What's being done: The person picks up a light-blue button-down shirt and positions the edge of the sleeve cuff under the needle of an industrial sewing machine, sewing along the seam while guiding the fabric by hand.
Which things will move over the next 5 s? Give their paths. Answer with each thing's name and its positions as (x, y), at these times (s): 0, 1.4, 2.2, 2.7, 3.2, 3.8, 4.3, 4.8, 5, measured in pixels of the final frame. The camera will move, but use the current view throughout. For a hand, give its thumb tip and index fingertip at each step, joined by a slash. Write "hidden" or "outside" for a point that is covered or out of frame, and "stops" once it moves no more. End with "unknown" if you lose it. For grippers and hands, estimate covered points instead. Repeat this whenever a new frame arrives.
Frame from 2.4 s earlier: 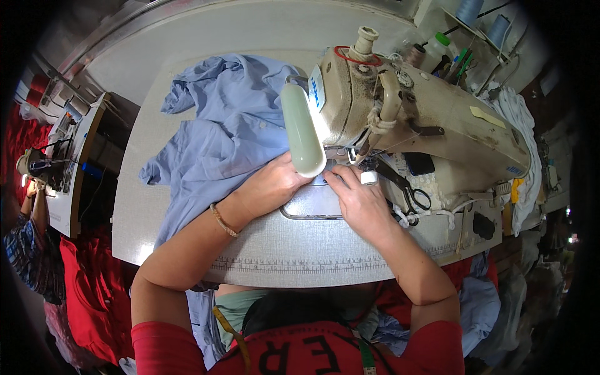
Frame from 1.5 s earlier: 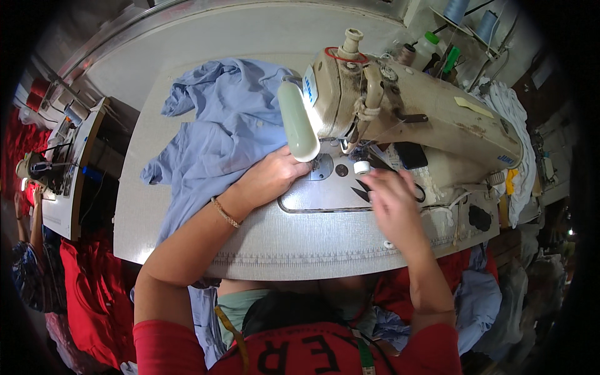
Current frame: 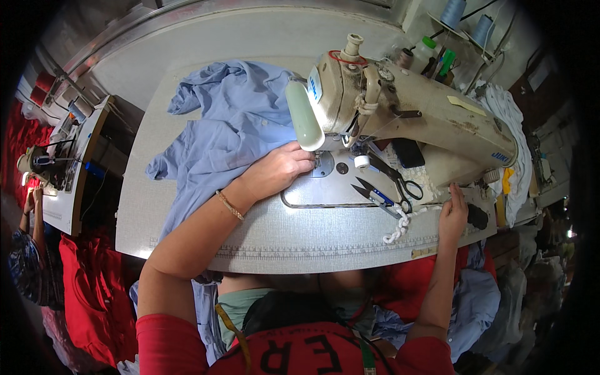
light-blue button-down shirt: (228, 131) (226, 132) (200, 144) (187, 154) (188, 156) stops
black and blue thread snips: (374, 195) (374, 195) (374, 195) (368, 184) (284, 180) (272, 181) (281, 173) (279, 175) (275, 176)
left hand: (301, 170)/(314, 166) (302, 166)/(308, 162) (265, 160)/(256, 139) (264, 172)/(273, 153) (264, 177)/(266, 168) (265, 178)/(266, 170) (270, 184)/(270, 174) (272, 187)/(271, 181) (270, 187)/(269, 181)
right hand: (452, 201)/(453, 186) (499, 160)/(511, 147) (510, 168)/(509, 163) (377, 195)/(373, 178) (294, 185)/(302, 173) (286, 183)/(296, 177) (275, 180)/(280, 158) (277, 182)/(278, 165) (276, 184)/(276, 166)

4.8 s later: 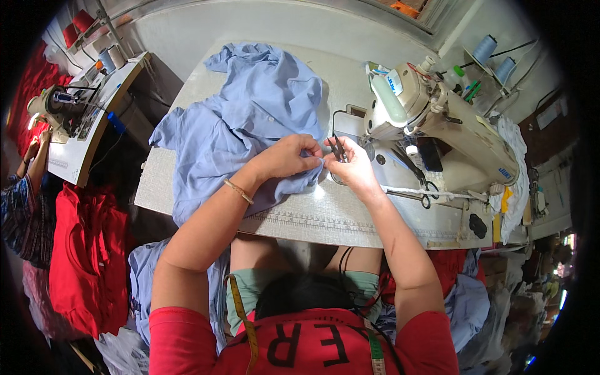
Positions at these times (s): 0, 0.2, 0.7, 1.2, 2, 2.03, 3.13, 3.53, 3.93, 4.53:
black and blue thread snips: (338, 150) (336, 151) (336, 152) (337, 154) (329, 173) (329, 173) (350, 159) (334, 170) stops
left hand: (318, 164)/(317, 159) (315, 164)/(315, 159) (312, 167)/(317, 155) (310, 168)/(311, 159) (309, 169)/(310, 165) (309, 169)/(311, 165) (309, 187)/(306, 173) (309, 166)/(312, 167) (311, 170)/(314, 171) (314, 169)/(316, 174)
right hand: (324, 161)/(325, 147) (323, 162)/(324, 146) (321, 162)/(320, 147) (323, 164)/(321, 149) (329, 182)/(336, 173) (328, 182)/(336, 173) (344, 165)/(349, 153) (323, 179)/(324, 169) (318, 179)/(317, 174) (319, 178)/(322, 172)

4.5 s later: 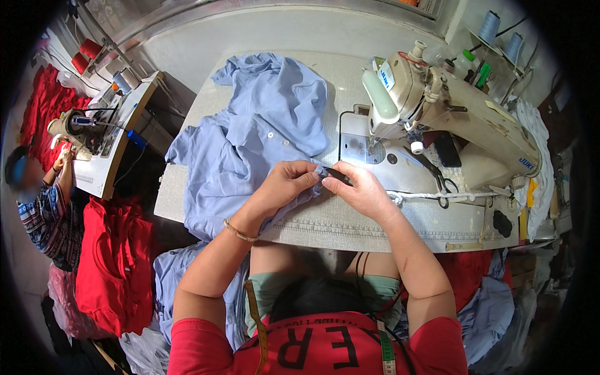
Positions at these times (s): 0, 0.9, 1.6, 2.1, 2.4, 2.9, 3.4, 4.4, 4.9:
light-blue button-down shirt: (251, 138) (251, 140) (250, 150) (252, 146) (253, 145) (252, 146) (252, 146) (252, 148) (249, 152)
black and blue thread snips: (337, 175) (367, 168) (391, 184) (344, 195) (345, 194) (339, 192) (338, 194) (339, 196) (403, 185)
left hand: (320, 175)/(325, 179) (318, 185)/(324, 178) (316, 190)/(322, 183) (319, 184)/(326, 179) (319, 189)/(326, 184) (321, 190)/(328, 185) (321, 192)/(327, 188) (324, 197)/(329, 192) (321, 216)/(324, 208)
right hand: (327, 182)/(331, 176) (355, 175)/(360, 162) (383, 187)/(387, 178) (336, 198)/(342, 190) (334, 198)/(342, 188) (334, 197)/(344, 194) (336, 198)/(346, 197) (337, 201)/(348, 200) (403, 195)/(405, 179)

